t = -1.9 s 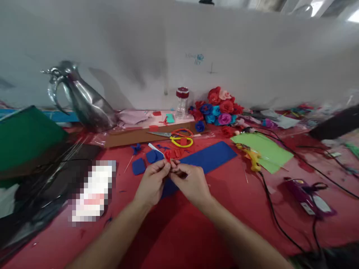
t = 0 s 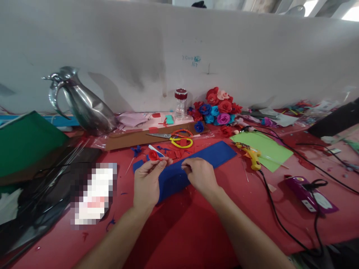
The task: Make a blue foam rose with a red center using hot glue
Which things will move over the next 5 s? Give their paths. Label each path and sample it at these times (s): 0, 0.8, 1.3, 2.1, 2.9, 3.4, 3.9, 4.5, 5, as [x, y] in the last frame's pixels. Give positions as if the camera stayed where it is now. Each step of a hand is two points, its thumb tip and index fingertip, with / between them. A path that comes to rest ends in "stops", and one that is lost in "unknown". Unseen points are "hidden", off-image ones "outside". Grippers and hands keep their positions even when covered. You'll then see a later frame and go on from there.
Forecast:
red foam rose center on a stick: [153, 156] [149, 147] [134, 145] [158, 159] [115, 142] [148, 159] [149, 158] [147, 159] [141, 147]
left hand: [166, 161]/[163, 161] [159, 155]/[156, 158] [143, 150]/[141, 155] [161, 167]/[161, 166] [136, 152]/[136, 146] [149, 161]/[147, 162] [148, 161]/[147, 162] [147, 161]/[146, 163] [145, 156]/[145, 159]
right hand: [185, 166]/[181, 168] [182, 163]/[183, 167] [167, 176]/[165, 170] [184, 158]/[181, 156] [187, 157]/[182, 157] [182, 160]/[178, 160] [180, 162]/[176, 163] [179, 163]/[175, 165] [178, 165]/[174, 167]

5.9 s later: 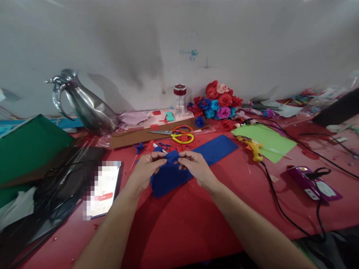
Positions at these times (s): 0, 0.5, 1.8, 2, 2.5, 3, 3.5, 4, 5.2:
red foam rose center on a stick: [151, 146] [149, 146] [165, 152] [165, 152] [158, 150] [135, 144] [142, 144] [151, 147] [190, 167]
blue foam petal: [172, 158] [170, 160] [173, 162] [173, 163] [175, 163] [181, 154] [168, 156] [174, 156] [198, 195]
small stack of blue foam petals: [170, 158] [169, 161] [169, 162] [169, 163] [167, 162] [159, 156] hidden hidden [156, 154]
yellow hot glue gun: [254, 147] [254, 147] [254, 147] [254, 147] [254, 147] [254, 147] [254, 147] [254, 147] [277, 152]
left hand: [169, 161]/[169, 158] [166, 158]/[168, 156] [168, 167]/[173, 165] [169, 168]/[172, 168] [172, 163]/[175, 158] [157, 151]/[153, 152] [165, 154]/[162, 153] [170, 153]/[169, 156] [193, 195]/[194, 193]
right hand: [178, 159]/[176, 160] [175, 161]/[176, 162] [176, 159]/[174, 161] [175, 161]/[174, 162] [177, 162]/[175, 162] [180, 155]/[181, 157] [173, 157]/[173, 153] [178, 155]/[180, 157] [254, 157]/[256, 150]

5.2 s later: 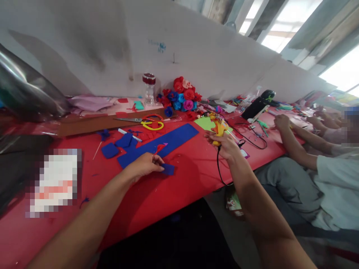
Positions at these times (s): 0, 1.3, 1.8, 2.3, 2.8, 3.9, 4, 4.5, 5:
red foam rose center on a stick: [160, 148] [163, 150] [163, 150] [164, 151] [159, 147] [138, 132] [136, 130] [143, 128] [148, 132]
blue foam petal: [168, 170] [165, 172] [165, 172] [165, 171] [162, 168] [157, 140] [162, 136] [154, 131] [154, 133]
yellow hot glue gun: [219, 132] [186, 166] [185, 165] [190, 156] [201, 131] stops
left hand: [164, 170]/[164, 169] [162, 171]/[162, 167] [161, 171]/[162, 168] [161, 171]/[162, 167] [159, 165]/[160, 166] [147, 137]/[145, 143] [139, 131]/[142, 142] [145, 134]/[146, 144] [152, 138]/[150, 150]
right hand: [207, 137]/[208, 132] [185, 172]/[196, 180] [183, 171]/[201, 175] [188, 159]/[195, 169] [201, 131]/[200, 132] [159, 141]/[159, 147] [162, 133]/[161, 138] [155, 128]/[157, 134] [156, 128]/[155, 135]

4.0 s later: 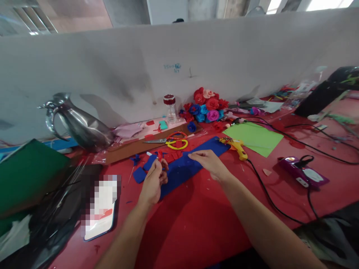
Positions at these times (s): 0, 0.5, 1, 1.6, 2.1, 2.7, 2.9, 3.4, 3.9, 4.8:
red foam rose center on a stick: [160, 156] [166, 154] [172, 156] [171, 155] [171, 156] [169, 156] [167, 155] [159, 155] [158, 151] [157, 155]
blue foam petal: [187, 158] [178, 155] [178, 158] [178, 158] [177, 158] [174, 156] [172, 155] [165, 154] stops
left hand: [162, 159]/[167, 167] [168, 161]/[170, 171] [176, 163]/[176, 176] [176, 164]/[175, 175] [177, 164]/[176, 174] [173, 164]/[174, 174] [173, 164]/[172, 174] [168, 162]/[173, 167] [161, 161]/[157, 161] [164, 162]/[161, 163]
right hand: [187, 155]/[186, 160] [178, 152]/[181, 157] [179, 153]/[179, 159] [177, 154]/[180, 163] [177, 154]/[180, 163] [175, 163]/[177, 167] [173, 165]/[175, 168] [169, 171]/[166, 170] [171, 168]/[169, 169] [169, 173]/[163, 176]

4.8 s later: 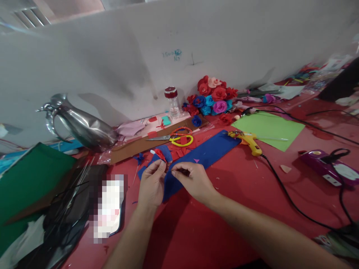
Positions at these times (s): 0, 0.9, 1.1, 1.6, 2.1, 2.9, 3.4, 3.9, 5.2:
red foam rose center on a stick: [160, 155] [168, 156] [169, 156] [170, 155] [172, 156] [173, 155] [173, 156] [174, 157] [176, 155]
blue foam petal: [165, 154] [175, 157] [175, 157] [175, 157] [177, 159] [178, 158] [179, 159] [180, 160] [176, 159]
left hand: [167, 162]/[164, 163] [174, 164]/[171, 164] [175, 165]/[171, 164] [174, 163]/[174, 165] [177, 165]/[176, 163] [176, 165]/[177, 162] [178, 166]/[177, 164] [178, 167]/[176, 166] [177, 165]/[176, 162]
right hand: [173, 173]/[168, 177] [178, 162]/[175, 163] [179, 164]/[176, 164] [178, 165]/[176, 164] [177, 164]/[177, 163] [176, 163]/[178, 162] [184, 156]/[183, 155] [189, 152]/[188, 151] [176, 164]/[179, 162]

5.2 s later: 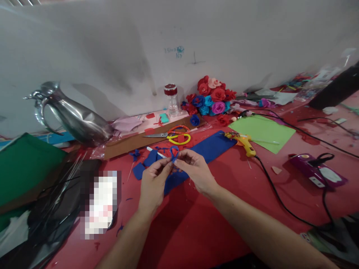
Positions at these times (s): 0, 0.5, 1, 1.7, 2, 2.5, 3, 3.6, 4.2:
red foam rose center on a stick: [174, 152] [173, 152] [174, 153] [177, 154] [172, 153] [177, 158] [180, 162] [181, 164] [178, 160]
blue foam petal: [174, 157] [172, 156] [173, 157] [176, 156] [174, 158] [176, 161] stops
left hand: [174, 163]/[173, 159] [173, 162]/[173, 159] [174, 163]/[174, 161] [177, 165]/[176, 163] [178, 166]/[172, 165] [177, 167]/[175, 167] [179, 170]/[175, 169] [180, 171]/[177, 170] [177, 168]/[174, 167]
right hand: [173, 161]/[177, 160] [173, 162]/[176, 160] [173, 161]/[177, 161] [173, 162]/[180, 160] [175, 160]/[177, 162] [181, 153]/[182, 160] [183, 154]/[184, 163] [181, 156]/[183, 165] [186, 151]/[185, 160]

